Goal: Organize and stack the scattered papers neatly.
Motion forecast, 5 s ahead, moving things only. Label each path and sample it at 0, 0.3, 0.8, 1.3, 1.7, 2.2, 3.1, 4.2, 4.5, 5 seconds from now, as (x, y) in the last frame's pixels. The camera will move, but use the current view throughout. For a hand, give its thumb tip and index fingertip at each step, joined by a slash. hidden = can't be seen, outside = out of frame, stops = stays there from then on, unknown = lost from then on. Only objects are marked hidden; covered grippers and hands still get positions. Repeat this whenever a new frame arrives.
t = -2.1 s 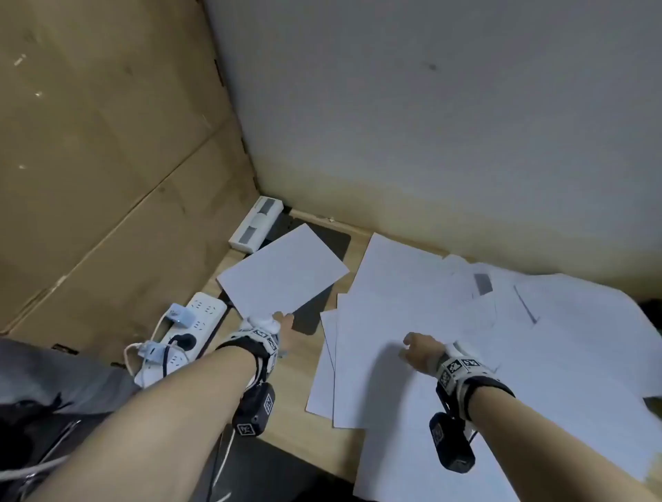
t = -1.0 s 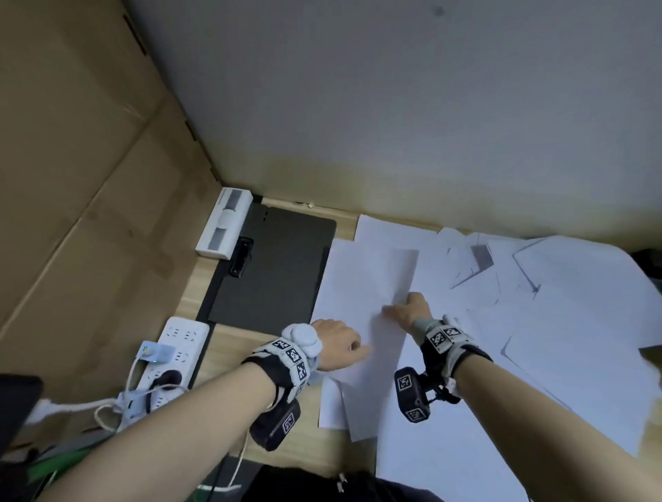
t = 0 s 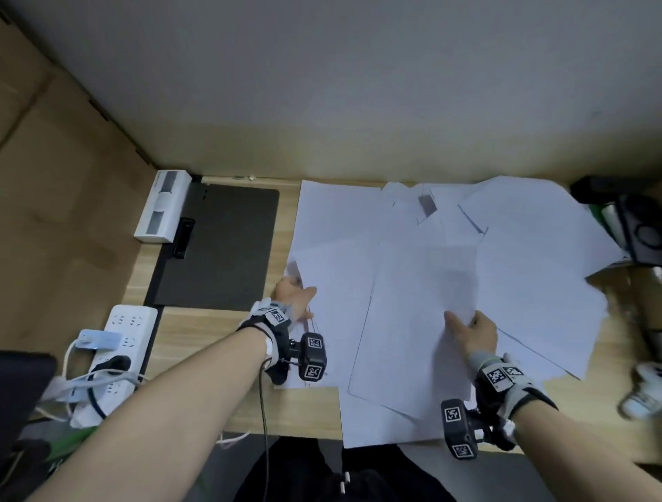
dark grey clip folder: (220, 246) (220, 246) (220, 246) (220, 246) (220, 246) (220, 246) (212, 232) (184, 242) (169, 240) (175, 248)
stack of white paper: (398, 326) (390, 330) (352, 329) (339, 318) (343, 197) (334, 236) (344, 213) (287, 245) (268, 258) (271, 268)
left hand: (315, 292)/(307, 288) (303, 309)/(302, 306) (268, 321)/(269, 323) (305, 333)/(301, 335) (288, 257)/(286, 244) (305, 237)/(298, 218) (271, 265)/(273, 244) (139, 250)/(135, 205) (111, 258)/(91, 200) (212, 260)/(198, 266)
right hand: (448, 315)/(456, 323) (445, 323)/(449, 333) (394, 310)/(404, 318) (356, 319)/(369, 316) (366, 232)/(372, 218) (358, 227)/(364, 211) (356, 227)/(363, 224) (302, 251)/(316, 250) (285, 260)/(300, 263) (282, 273)/(294, 273)

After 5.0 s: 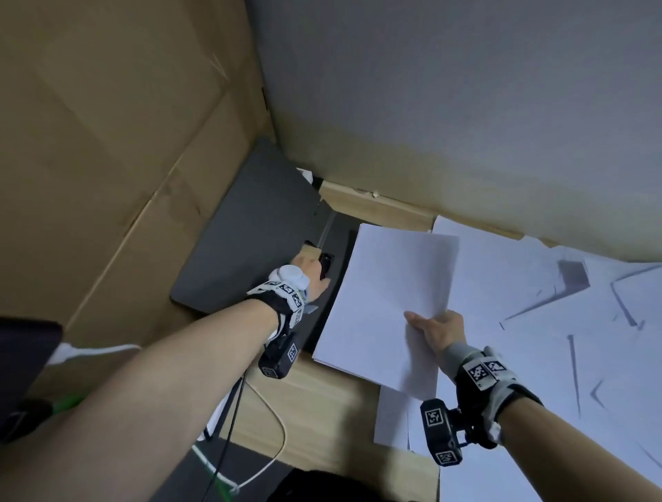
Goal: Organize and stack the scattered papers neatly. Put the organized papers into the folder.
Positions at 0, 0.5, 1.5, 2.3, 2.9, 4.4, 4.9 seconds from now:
stack of white paper: (391, 305) (365, 296) (348, 273) stops
stack of white paper: hidden hidden (479, 390) (519, 390) (570, 444) (514, 332) (577, 340)
left hand: (328, 278)/(310, 280) (312, 271)/(311, 279) (458, 355)/(450, 324) (485, 333)/(499, 316) (477, 433)/(492, 381) (450, 368)/(428, 348) (516, 329)/(513, 306)
right hand: (407, 316)/(417, 319) (381, 298)/(393, 313) (546, 417)/(545, 405) (544, 373)/(542, 364) (613, 450)/(648, 464) (530, 363)/(535, 351) (596, 343)/(601, 318)

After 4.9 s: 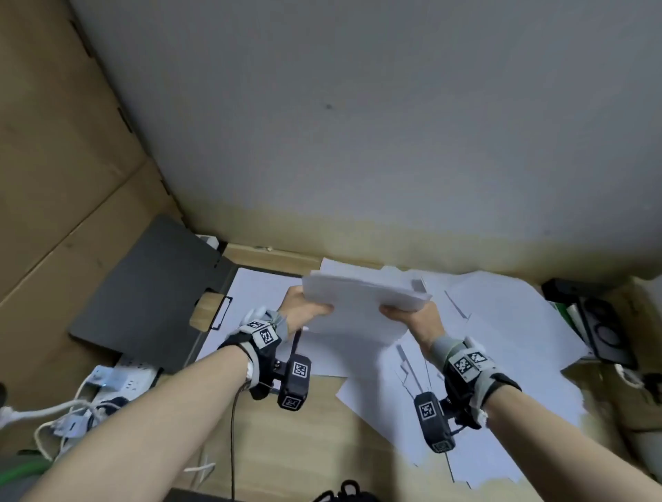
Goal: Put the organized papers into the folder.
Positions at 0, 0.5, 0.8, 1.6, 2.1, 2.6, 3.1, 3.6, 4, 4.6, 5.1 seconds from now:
stack of white paper: (359, 307) (360, 310) (353, 301) (267, 315) (253, 314) (262, 313) stops
stack of white paper: hidden hidden hidden hidden hidden (474, 345) (474, 345) (486, 357) (452, 371) (395, 412) (386, 430)
left hand: (332, 312)/(330, 298) (337, 309)/(331, 298) (325, 310)/(322, 302) (224, 311)/(212, 321) (226, 307)/(218, 320) (281, 295)/(272, 299) (392, 333)/(384, 307) (429, 359)/(417, 346) (388, 379)/(384, 369) (322, 390)/(313, 370) (347, 407)/(337, 390)
right hand: (382, 312)/(388, 297) (377, 310)/(384, 299) (366, 312)/(372, 307) (285, 320)/(292, 320) (271, 317)/(284, 321) (364, 326)/(366, 321) (495, 368)/(506, 365) (511, 398)/(543, 399) (476, 391)/(499, 363) (432, 407)/(438, 399) (404, 432)/(413, 428)

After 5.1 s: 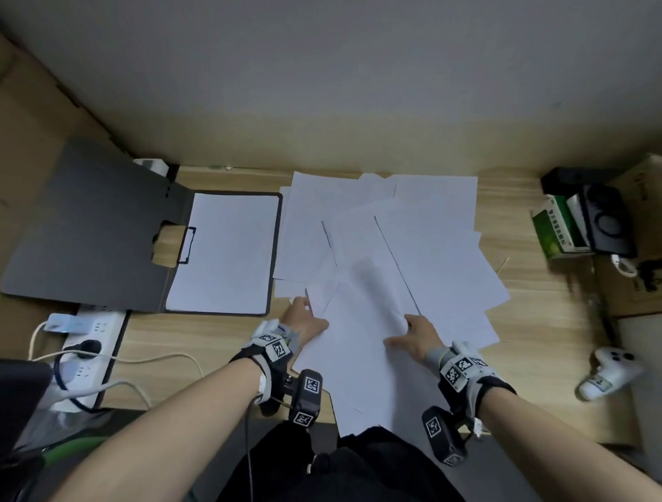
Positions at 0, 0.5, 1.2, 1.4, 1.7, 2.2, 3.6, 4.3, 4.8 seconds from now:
stack of white paper: (362, 347) (369, 313) (351, 210) (358, 163) (330, 233) (314, 218) (208, 238) (228, 233) (228, 233)
left hand: (325, 327)/(316, 312) (315, 320)/(300, 307) (314, 232)/(318, 213) (315, 189)/(313, 171) (309, 215)/(307, 202) (289, 220)/(289, 209) unknown
right hand: (384, 344)/(394, 339) (395, 306)/(406, 312) (391, 227)/(395, 215) (383, 203)/(387, 190) (363, 226)/(370, 212) (342, 227)/(349, 214) (235, 251)/(249, 250) (381, 265)/(383, 262) (462, 270)/(485, 261)

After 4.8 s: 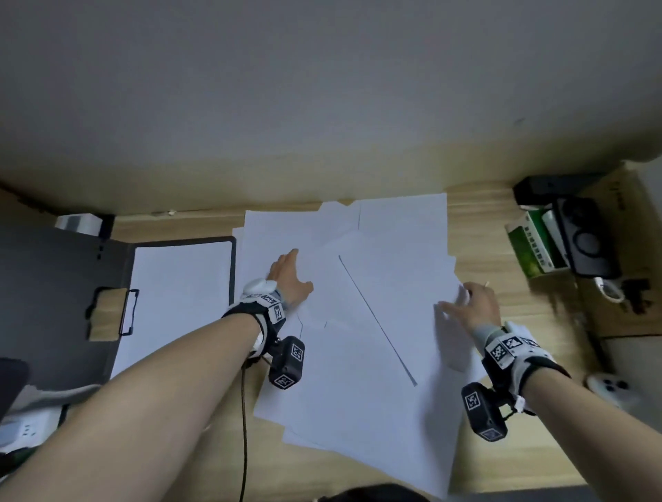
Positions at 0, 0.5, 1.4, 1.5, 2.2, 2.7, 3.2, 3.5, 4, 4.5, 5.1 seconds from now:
stack of white paper: (383, 321) (376, 313) (350, 332) (357, 354) (372, 386) (357, 400) (326, 356) (316, 342) (288, 328) (302, 282) (360, 325)
left hand: (309, 283)/(295, 252) (314, 271)/(310, 267) (279, 289)/(274, 264) (296, 310)/(284, 276) (294, 370)/(281, 365) (292, 373)/(288, 368) (256, 306)/(262, 276) (251, 297)/(270, 287) (256, 270)/(262, 267) (235, 246)/(187, 211) (313, 323)/(292, 323)
right hand: (439, 305)/(464, 289) (455, 297)/(461, 296) (428, 312)/(426, 309) (416, 332)/(413, 331) (412, 367)/(418, 348) (398, 381)/(401, 354) (381, 338)/(389, 336) (365, 328)/(351, 303) (348, 305)/(345, 302) (348, 257)/(355, 262) (397, 318)/(404, 313)

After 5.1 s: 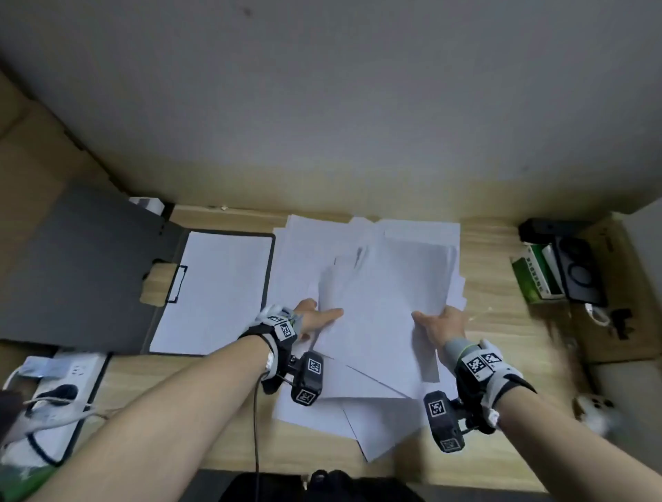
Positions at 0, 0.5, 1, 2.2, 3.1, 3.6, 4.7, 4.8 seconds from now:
stack of white paper: (383, 314) (373, 335) (347, 227) (356, 324) (334, 225) (333, 248) (316, 258) (308, 252)
left hand: (341, 309)/(320, 311) (327, 326)/(323, 315) (291, 235)/(290, 219) (314, 300)/(304, 291) (302, 234)/(298, 225) (300, 239)/(300, 221) (282, 275)/(283, 269) (274, 266)/(274, 258)
right hand: (413, 316)/(419, 313) (395, 343)/(397, 331) (376, 242)/(380, 226) (378, 310)/(394, 307) (357, 237)/(360, 222) (355, 244)/(361, 231) (338, 274)/(341, 270) (332, 267)/(335, 265)

